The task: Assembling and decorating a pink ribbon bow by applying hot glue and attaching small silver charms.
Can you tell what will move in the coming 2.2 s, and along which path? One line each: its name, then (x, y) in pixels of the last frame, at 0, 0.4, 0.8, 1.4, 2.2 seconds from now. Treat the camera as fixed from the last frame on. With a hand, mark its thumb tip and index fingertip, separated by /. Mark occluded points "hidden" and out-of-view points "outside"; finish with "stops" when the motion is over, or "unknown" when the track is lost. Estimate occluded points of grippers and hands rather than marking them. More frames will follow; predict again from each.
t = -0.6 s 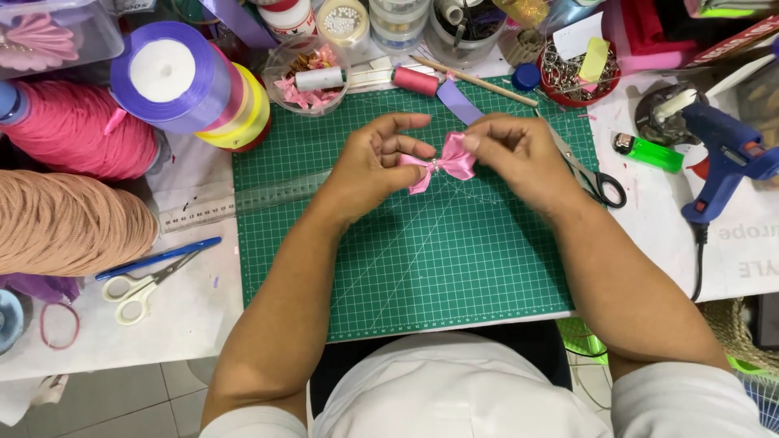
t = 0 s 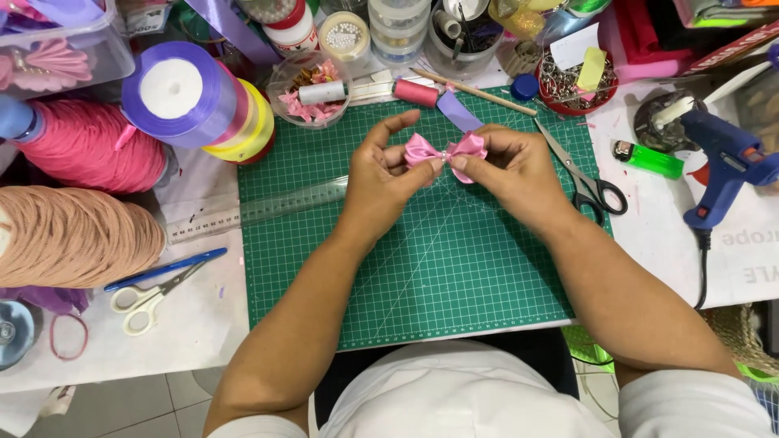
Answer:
pink satin ribbon bow: (446, 156) (452, 159) (456, 141) (437, 148) (441, 143)
left hand: (439, 165)/(418, 116) (446, 168)/(423, 107) (443, 153)/(406, 115) (434, 154)/(402, 105) (440, 157)/(394, 103)
right hand: (446, 164)/(454, 169) (458, 155)/(460, 163) (459, 148)/(467, 142) (473, 141)/(462, 140) (452, 144)/(457, 145)

